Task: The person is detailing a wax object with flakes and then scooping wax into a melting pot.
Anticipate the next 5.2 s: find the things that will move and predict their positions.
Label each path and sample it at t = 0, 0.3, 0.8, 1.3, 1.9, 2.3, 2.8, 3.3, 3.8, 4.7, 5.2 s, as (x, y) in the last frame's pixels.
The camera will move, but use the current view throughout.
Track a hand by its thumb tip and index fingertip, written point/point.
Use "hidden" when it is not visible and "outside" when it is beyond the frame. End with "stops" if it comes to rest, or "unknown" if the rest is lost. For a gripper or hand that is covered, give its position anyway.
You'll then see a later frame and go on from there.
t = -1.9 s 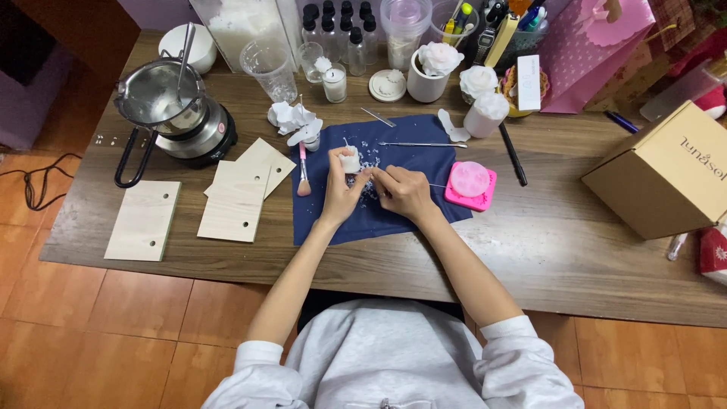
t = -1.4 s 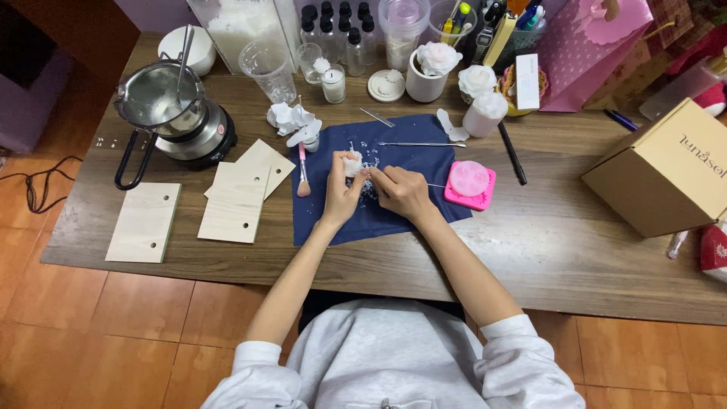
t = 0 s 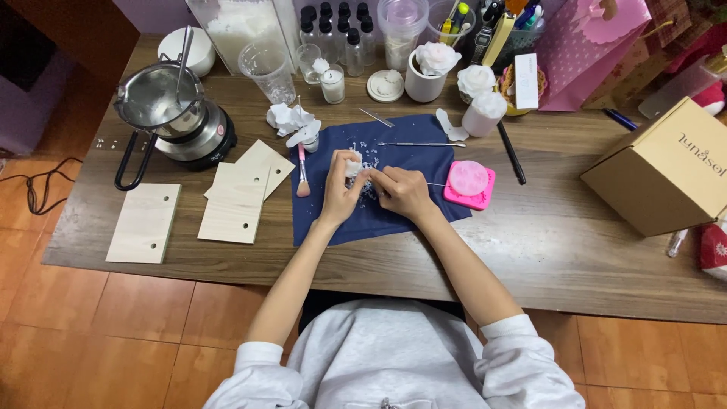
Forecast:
left hand: (367, 167)/(356, 165) (366, 167)/(355, 164) (367, 165)/(355, 162) (368, 165)/(359, 171) (355, 159)/(345, 154) (351, 162)/(351, 139) (369, 171)/(360, 154) (367, 170)/(360, 159) (368, 169)/(361, 162) (370, 165)/(363, 173) (354, 159)/(346, 154)

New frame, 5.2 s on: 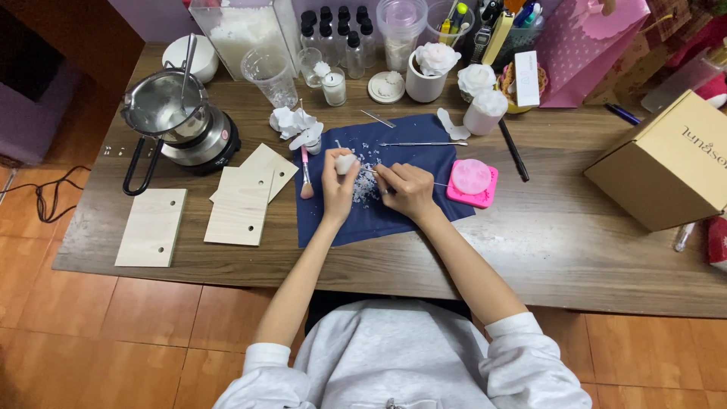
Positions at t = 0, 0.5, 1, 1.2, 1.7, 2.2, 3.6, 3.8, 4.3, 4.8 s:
left hand: (356, 160)/(348, 156) (360, 159)/(348, 155) (336, 156)/(343, 153) (347, 162)/(340, 140) (370, 170)/(359, 151) (372, 169)/(356, 157) (367, 166)/(358, 163) (362, 162)/(353, 162) stops

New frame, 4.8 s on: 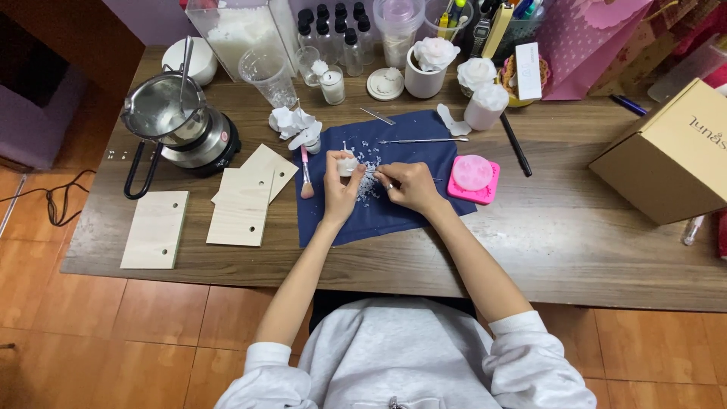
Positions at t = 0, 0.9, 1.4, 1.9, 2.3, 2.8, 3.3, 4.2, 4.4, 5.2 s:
thin metal carving tool: (404, 175) (403, 175) (404, 174) (406, 175) (404, 175) (405, 176) (403, 175) (374, 165) (359, 160) (295, 126)
left hand: (362, 162)/(349, 159) (364, 163)/(346, 156) (364, 165)/(348, 159) (364, 163)/(348, 159) (364, 163)/(349, 160) (363, 162)/(349, 160) (362, 162)/(349, 161) (365, 160)/(356, 162) (354, 156)/(350, 153) (345, 172)/(345, 165)
right hand: (377, 173)/(375, 174) (377, 174)/(377, 177) (376, 174)/(378, 179) (377, 174)/(378, 178) (378, 174)/(379, 178) (378, 172)/(379, 176) (378, 170)/(379, 173) (369, 191)/(380, 186) (365, 195)/(372, 187) (335, 129)/(337, 132)

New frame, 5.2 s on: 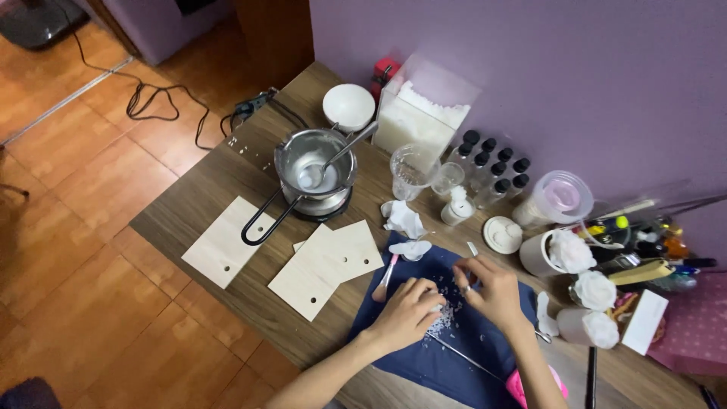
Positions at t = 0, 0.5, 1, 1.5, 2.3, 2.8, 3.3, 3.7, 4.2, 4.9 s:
long metal spoon: (344, 150) (344, 150) (344, 150) (344, 150) (344, 150) (344, 150) (355, 142) (333, 160) (350, 146) (358, 141)
left hand: (438, 311)/(442, 304) (439, 319)/(445, 297) (337, 269)/(339, 273) (351, 289)/(320, 238) (330, 303)/(326, 249) (335, 274)/(320, 237) (278, 208)/(277, 192) (280, 219)/(279, 201) stops
right hand: (456, 269)/(455, 271) (398, 292)/(395, 297) (336, 219)/(363, 219) (328, 220)/(356, 216) (336, 217)/(354, 212) (361, 229)/(371, 224) (372, 121)/(371, 120) (337, 148)/(333, 147) (358, 145)/(350, 147) (370, 132)/(363, 137)

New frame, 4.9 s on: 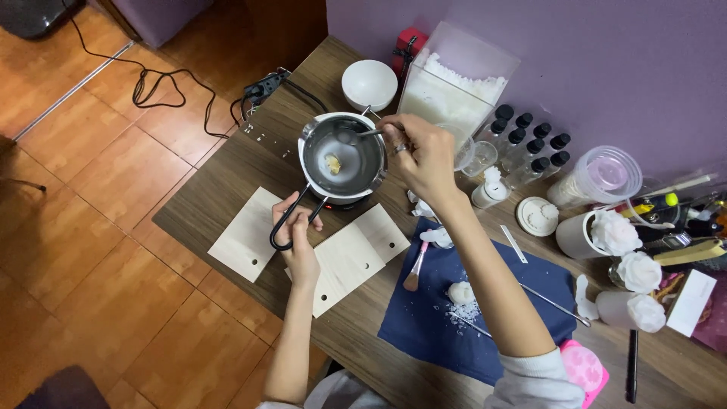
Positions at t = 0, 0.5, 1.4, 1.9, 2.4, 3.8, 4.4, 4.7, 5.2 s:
long metal spoon: (374, 132) (370, 132) (397, 139) (386, 169) (387, 157) (399, 150) (403, 147) stops
left hand: (302, 216)/(300, 198) (301, 215)/(297, 197) (302, 215)/(298, 195) (301, 181)/(320, 166) (345, 161)/(324, 120) (286, 162)/(300, 182) (313, 160)/(316, 185) (348, 153)/(327, 166) (342, 151)/(327, 160)
right hand: (387, 122)/(379, 127) (389, 120)/(377, 125) (454, 128)/(438, 131) (433, 172)/(430, 167) (425, 175)/(423, 167) (437, 171)/(436, 161) (442, 168)/(440, 158) stops

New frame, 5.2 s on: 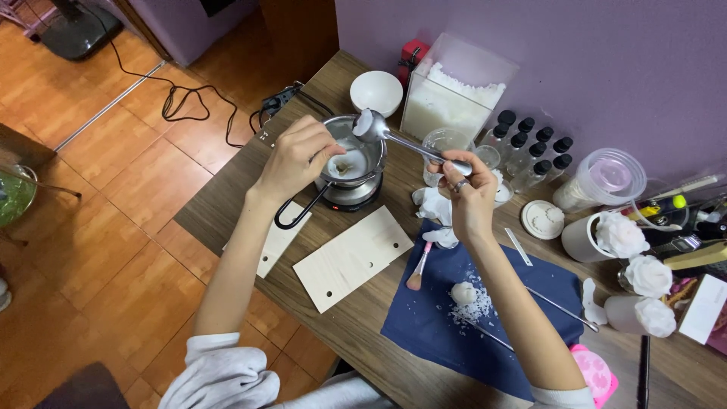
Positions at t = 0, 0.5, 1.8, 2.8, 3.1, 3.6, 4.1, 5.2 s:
long metal spoon: (411, 145) (414, 146) (415, 147) (416, 147) (415, 147) (416, 147) (402, 159) (403, 161)
left hand: (347, 146)/(334, 155) (348, 145)/(332, 150) (336, 143)/(327, 154) (332, 146)/(331, 149) (327, 143)/(336, 147) (333, 138)/(327, 152) (356, 142)/(333, 142) (345, 132)/(331, 141)
right hand: (444, 163)/(443, 153) (448, 163)/(446, 153) (448, 165)/(447, 156) (450, 164)/(449, 156) (450, 160)/(445, 154) (463, 155)/(443, 151) (445, 164)/(425, 160) (446, 171)/(425, 163)

